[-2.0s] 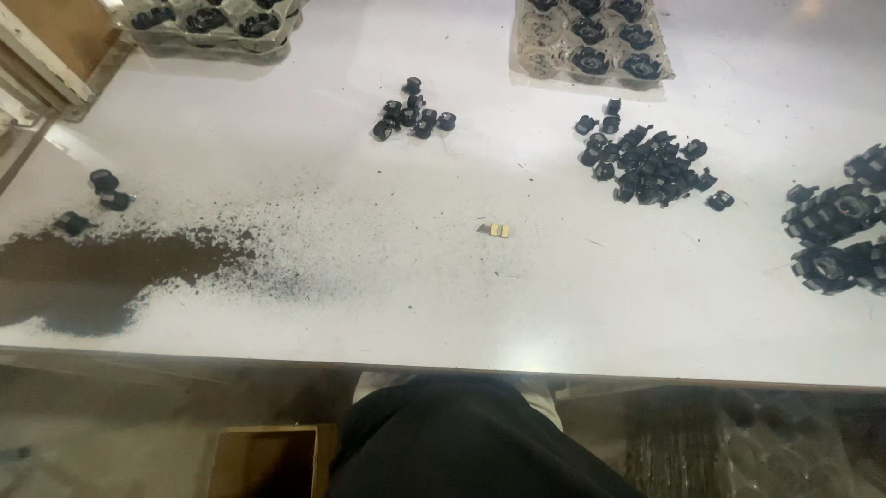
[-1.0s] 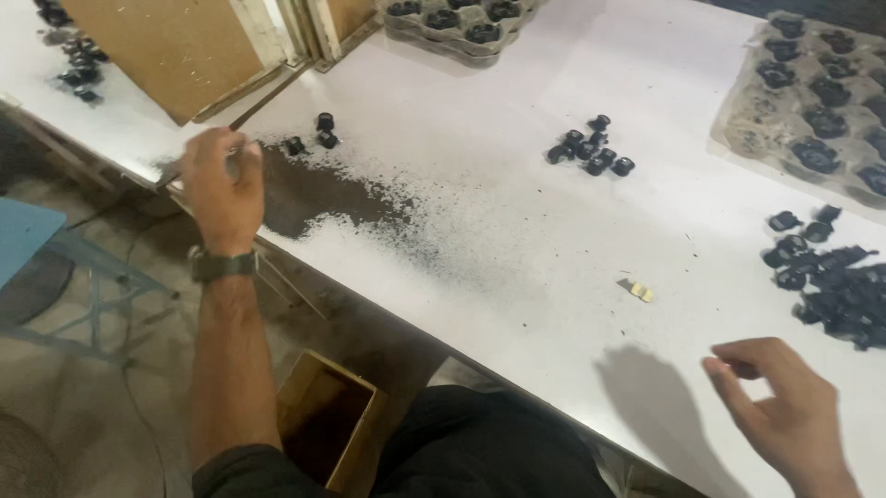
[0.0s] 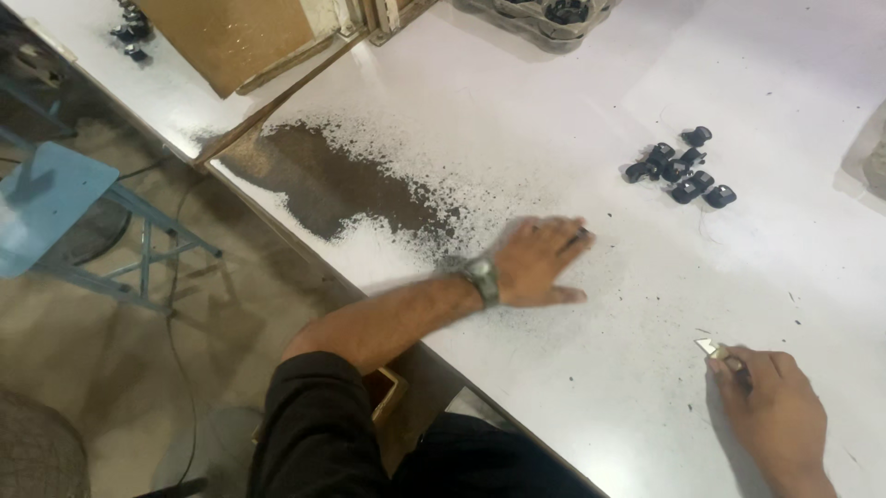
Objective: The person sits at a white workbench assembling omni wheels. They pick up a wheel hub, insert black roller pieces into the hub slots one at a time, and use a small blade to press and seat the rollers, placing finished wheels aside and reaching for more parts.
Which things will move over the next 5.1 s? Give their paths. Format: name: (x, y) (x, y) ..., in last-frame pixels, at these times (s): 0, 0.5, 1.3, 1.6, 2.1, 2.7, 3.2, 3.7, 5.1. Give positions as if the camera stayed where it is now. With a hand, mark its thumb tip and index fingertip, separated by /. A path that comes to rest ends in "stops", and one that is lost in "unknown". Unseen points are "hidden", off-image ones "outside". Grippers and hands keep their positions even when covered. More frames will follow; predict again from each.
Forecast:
small blade with yellow tape: (716, 351) (776, 373) (770, 378) (773, 371) (846, 388) (717, 370) (812, 409) (696, 480) outside
bunch of three black plastic parts: (576, 239) (681, 362) (653, 366) (653, 366) (653, 366) (617, 361) hidden hidden hidden
handful of black plastic parts: (681, 169) (681, 169) (706, 185) (759, 222) (685, 315) (638, 306) (639, 319) stops
round black plastic part: hidden hidden hidden hidden hidden hidden (664, 402) (606, 451) (653, 484)
left hand: (586, 297)/(593, 231) (668, 426)/(699, 365) (837, 168)/(801, 122) (851, 245)/(820, 210) (719, 361)/(721, 330) (627, 395)/(655, 337) (659, 434)/(670, 394) (606, 467)/(621, 429) (630, 486)/(637, 478)
right hand: (717, 364)/(734, 354) (761, 358)/(777, 360) (749, 364)/(753, 375) (754, 360)/(754, 366) (840, 342)/(843, 352) (709, 333)/(707, 328) (795, 392)/(820, 390) outside/(693, 488) outside

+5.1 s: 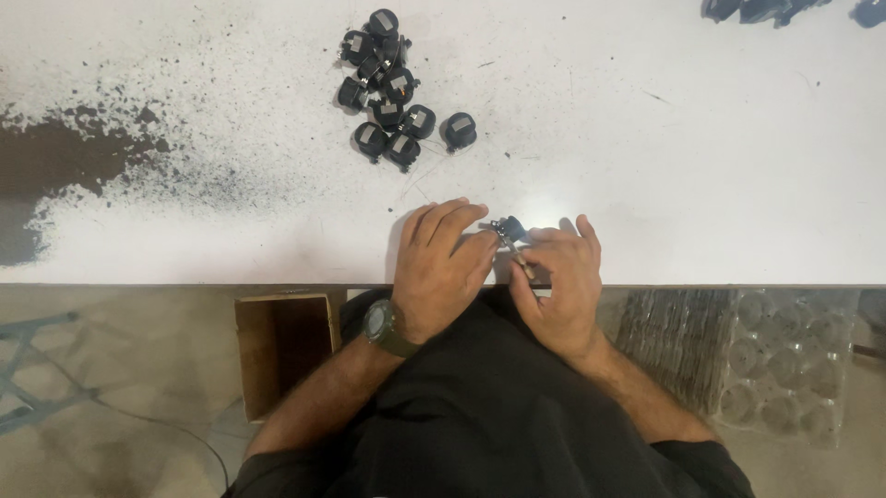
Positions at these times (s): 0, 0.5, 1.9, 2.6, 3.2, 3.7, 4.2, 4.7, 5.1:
small blade with yellow tape: (523, 266) (524, 268) hidden (527, 218) (538, 219) (540, 294) (541, 294) (602, 189) (530, 192)
round black plastic part: (508, 231) (508, 230) (505, 233) (513, 235) (507, 242) (504, 246) (504, 246) (740, 44) (740, 44)
round black plastic part: (458, 130) (458, 130) (458, 130) (458, 130) (458, 130) (458, 130) (458, 130) (481, 177) (498, 211)
left hand: (491, 247)/(491, 237) (495, 254)/(498, 244) (486, 246)/(481, 215) (488, 261)/(494, 247) (489, 253)/(477, 250) (494, 260)/(484, 254) (496, 260)/(489, 252) (489, 136)/(469, 119) (505, 213)/(504, 197)
right hand: (515, 265)/(527, 253) (513, 264)/(522, 254) (531, 257)/(528, 241) (506, 262)/(517, 233) (519, 266)/(526, 240) (519, 275)/(527, 268) (525, 271)/(527, 260) (606, 204)/(606, 191) (517, 244)/(526, 207)

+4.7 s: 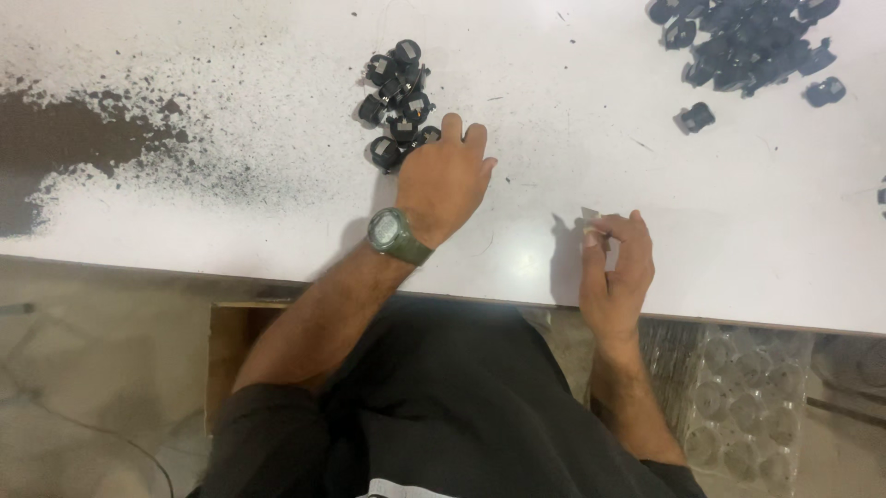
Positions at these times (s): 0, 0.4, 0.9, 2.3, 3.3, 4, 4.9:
small blade with yellow tape: (590, 223) (525, 218) (525, 235) (531, 231) (521, 231) (524, 277) (519, 290)
round black plastic part: (483, 200) (495, 233) (501, 248) (506, 244) (498, 246) stops
left hand: (491, 164)/(475, 147) (501, 235)/(500, 221) (478, 267)/(489, 220) (530, 335)/(519, 322) (476, 273)/(484, 251) (485, 268)/(486, 253) (482, 270)/(485, 259)
right hand: (592, 236)/(593, 224) (509, 266)/(520, 232) (506, 270)/(519, 249) (511, 267)/(526, 245) (496, 265)/(516, 243) (514, 279)/(527, 262) (508, 282)/(515, 271)

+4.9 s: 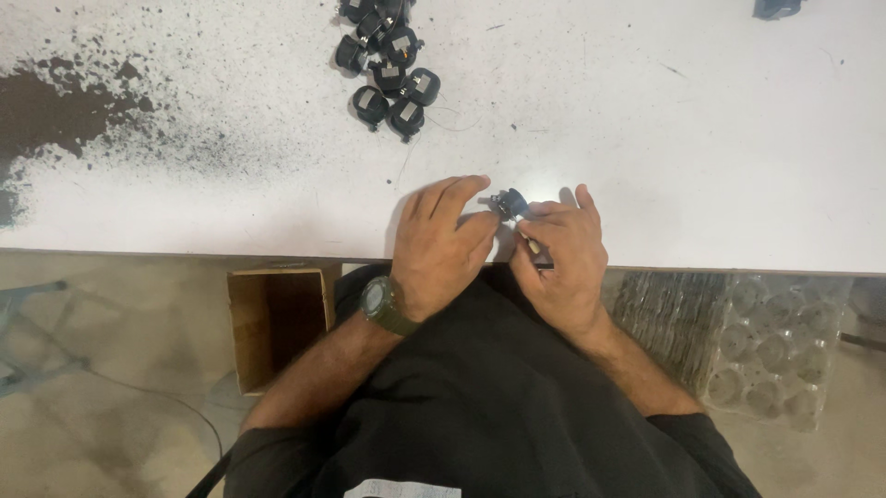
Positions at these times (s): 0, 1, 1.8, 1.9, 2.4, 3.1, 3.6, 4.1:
small blade with yellow tape: (532, 246) (529, 254) (554, 190) (549, 174) (536, 186) (529, 188) (539, 270) (541, 274)
round black plastic part: (508, 205) (507, 205) (508, 201) (510, 201) (510, 209) (506, 216) (514, 222) (515, 219)
left hand: (490, 227)/(493, 216) (491, 221)/(489, 214) (486, 220)/(482, 184) (484, 214)/(484, 180) (479, 217)/(480, 205) (484, 223)/(473, 215) (495, 236)/(484, 230) (495, 234)/(487, 229)
right hand: (520, 238)/(526, 226) (518, 243)/(522, 237) (535, 229)/(535, 205) (520, 226)/(529, 194) (507, 228)/(525, 201) (511, 237)/(522, 207) (519, 252)/(529, 239) (521, 253)/(524, 240)

